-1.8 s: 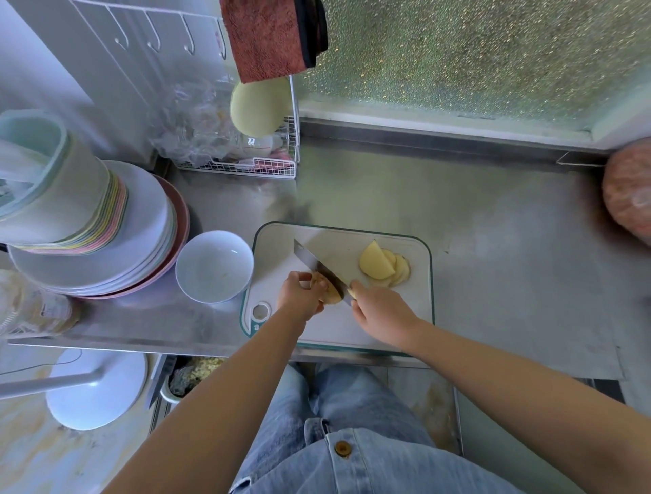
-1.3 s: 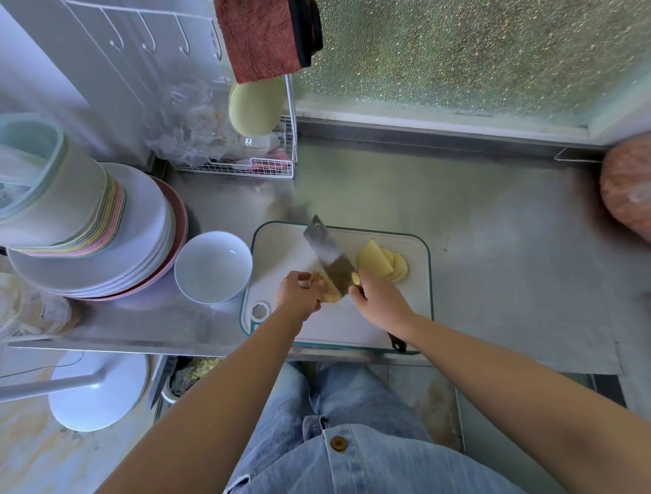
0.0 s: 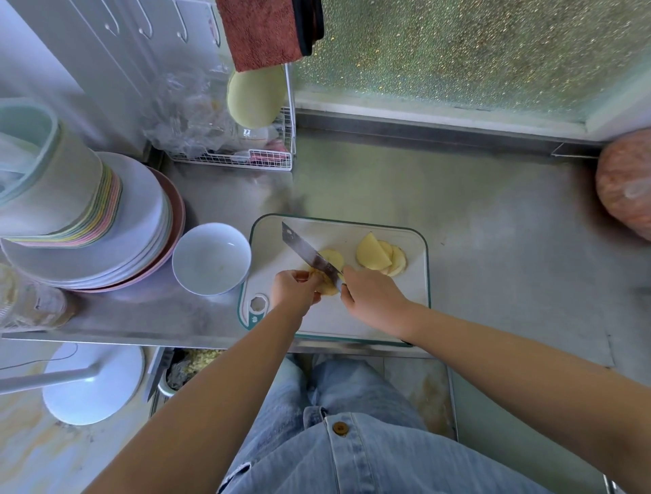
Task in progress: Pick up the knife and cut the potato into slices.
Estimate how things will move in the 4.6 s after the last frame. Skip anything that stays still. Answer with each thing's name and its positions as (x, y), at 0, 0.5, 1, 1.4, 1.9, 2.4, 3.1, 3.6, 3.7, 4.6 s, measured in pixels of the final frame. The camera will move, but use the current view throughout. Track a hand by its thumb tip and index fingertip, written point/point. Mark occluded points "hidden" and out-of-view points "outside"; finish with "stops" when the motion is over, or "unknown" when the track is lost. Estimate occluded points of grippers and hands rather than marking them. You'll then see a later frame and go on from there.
cleaver with black handle: (323, 265) (318, 266) (344, 254) (342, 265) (340, 261) (316, 269) (319, 269) (316, 270) (317, 268) (309, 270)
peeled potato chunk: (322, 282) (322, 283) (322, 280) (319, 279) (319, 278) (308, 280) stops
left hand: (319, 275)/(318, 279) (320, 272)/(318, 278) (332, 278)/(312, 264) (325, 283)/(317, 266) (322, 282)/(313, 273) (302, 265)/(298, 277) (304, 269)/(298, 274) stops
right hand: (344, 283)/(348, 280) (338, 285)/(341, 277) (356, 273)/(361, 273) (362, 280)/(359, 282) (360, 277)/(363, 279) (334, 287)/(333, 279) (338, 280)/(337, 278) (334, 288)/(335, 283) (336, 282)/(337, 281) (326, 286)/(328, 284)

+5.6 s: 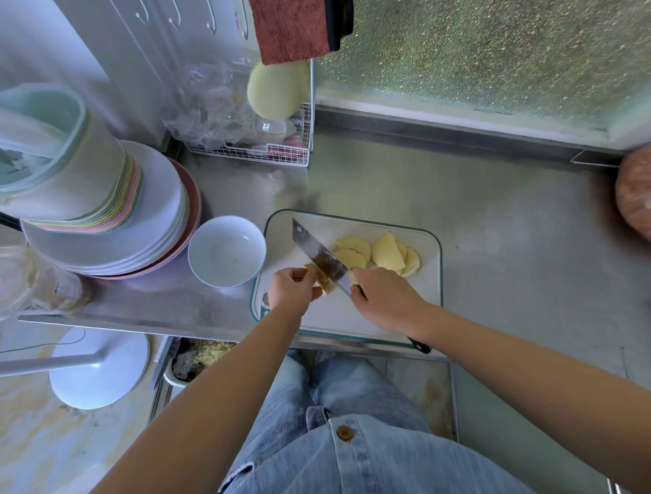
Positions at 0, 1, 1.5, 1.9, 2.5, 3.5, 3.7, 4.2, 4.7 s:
cleaver with black handle: (334, 268) (327, 265) (326, 268) (321, 272) (312, 271) (327, 269) stops
right hand: (355, 283)/(362, 292) (349, 279)/(358, 287) (349, 286)/(360, 297) (344, 289)/(355, 299) (329, 289)/(335, 292) (349, 284)/(360, 295) (344, 284)/(353, 293) (338, 289)/(343, 294) (345, 282)/(358, 293)

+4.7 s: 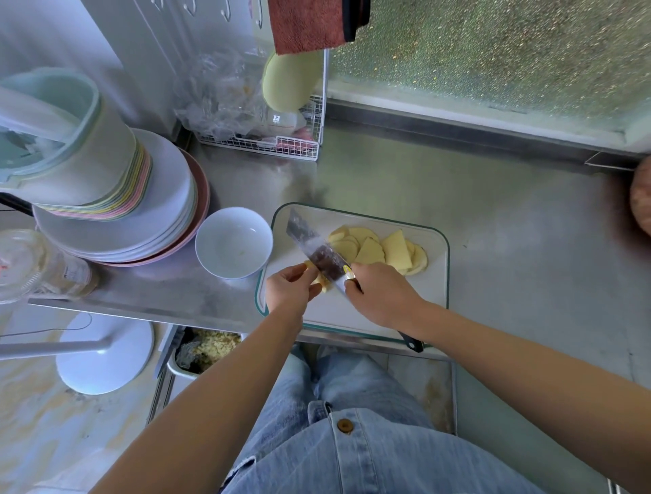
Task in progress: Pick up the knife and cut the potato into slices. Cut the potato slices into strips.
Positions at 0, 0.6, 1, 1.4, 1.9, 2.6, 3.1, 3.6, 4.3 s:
cleaver with black handle: (330, 262) (326, 259) (321, 257) (314, 259) (307, 260) (316, 261) (347, 249) (433, 233) (427, 249)
pile of potato slices: (378, 251) (378, 251) (378, 251) (378, 251) (378, 251) (378, 251) (378, 251) (378, 251) (365, 245)
left hand: (314, 269)/(308, 267) (315, 266)/(313, 267) (315, 265)/(316, 266) (315, 265)/(319, 269) (315, 267)/(317, 270) (310, 260)/(312, 266) (314, 257)/(311, 264) (364, 289)/(370, 230) (335, 268)/(298, 223)
right hand: (351, 277)/(364, 289) (344, 274)/(355, 286) (340, 273)/(351, 284) (331, 273)/(337, 281) (330, 281)/(334, 277) (338, 282)/(340, 275) (359, 264)/(369, 271) (427, 253)/(435, 259) (434, 275)/(435, 273)

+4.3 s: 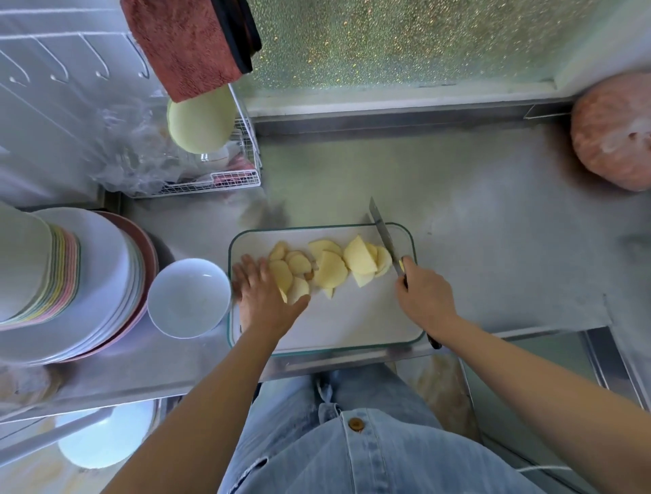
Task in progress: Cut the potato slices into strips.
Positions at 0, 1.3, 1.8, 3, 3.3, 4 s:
cleaver with black handle: (392, 251) (393, 259) (347, 261) (374, 270) (387, 268) (385, 256)
white cutting board with green rim: (324, 288) (358, 294) stops
pile of potato slices: (329, 266) (339, 280) (310, 287) (306, 288) (301, 283) (309, 286)
left hand: (307, 293)/(258, 256) (307, 330)/(262, 282) (308, 330)/(264, 282) (292, 321)/(280, 285) (330, 328)/(352, 310) (286, 282)/(281, 272)
right hand: (404, 275)/(405, 272) (406, 290)/(409, 282) (363, 289)/(367, 281) (378, 282)/(381, 291) (390, 279)/(394, 287) (390, 267)/(397, 275)

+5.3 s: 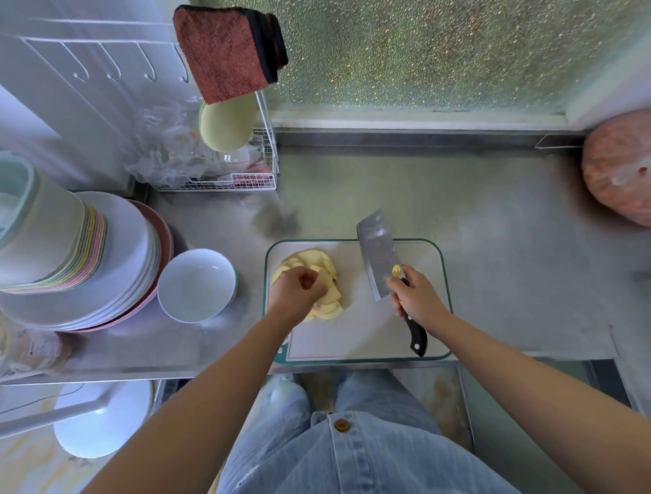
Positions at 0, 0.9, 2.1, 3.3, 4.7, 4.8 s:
cleaver with black handle: (387, 269) (420, 276) (429, 275) (405, 283) stops
small stack of potato slices: (319, 279) (382, 292) (376, 291) (389, 290) stops
left hand: (325, 286)/(320, 286) (377, 284)/(374, 280) (378, 293)/(375, 273) (377, 293)/(378, 289) (382, 292)/(382, 295) (382, 290)/(382, 295)
right hand: (390, 278)/(396, 286) (431, 290)/(434, 299) (438, 287)/(442, 298) (421, 301)/(417, 297) (423, 294)/(430, 298) (423, 296)/(430, 297)

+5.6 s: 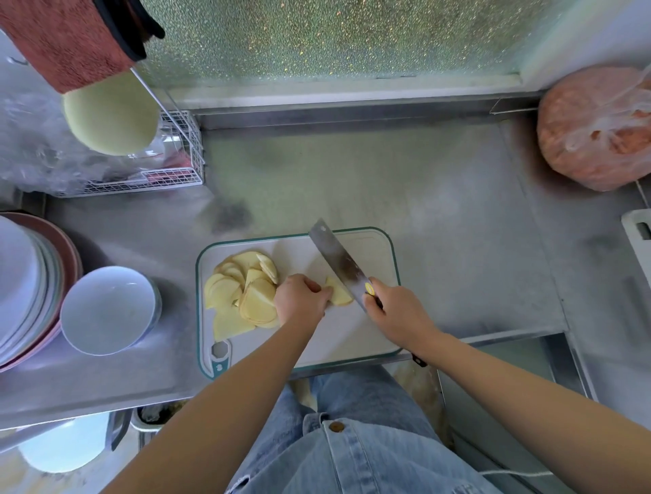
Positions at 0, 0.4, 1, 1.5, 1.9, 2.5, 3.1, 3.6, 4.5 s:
cleaver with black handle: (351, 275) (343, 282) (342, 282) (339, 281) (340, 281) (339, 278) (328, 293) (313, 295) (375, 257)
left hand: (328, 288)/(323, 297) (327, 286)/(326, 298) (325, 292)/(326, 300) (326, 290)/(328, 298) (324, 293)/(326, 299) (325, 295)/(328, 302) (302, 273)/(312, 279) (282, 272)/(288, 281) (324, 305)/(342, 277)
right hand: (369, 292)/(377, 300) (363, 296)/(361, 297) (362, 297)/(371, 302) (354, 296)/(357, 296) (361, 297)/(370, 301) (354, 293)/(363, 297) (352, 293)/(348, 295) (330, 289)/(328, 290) (390, 285)/(396, 288)

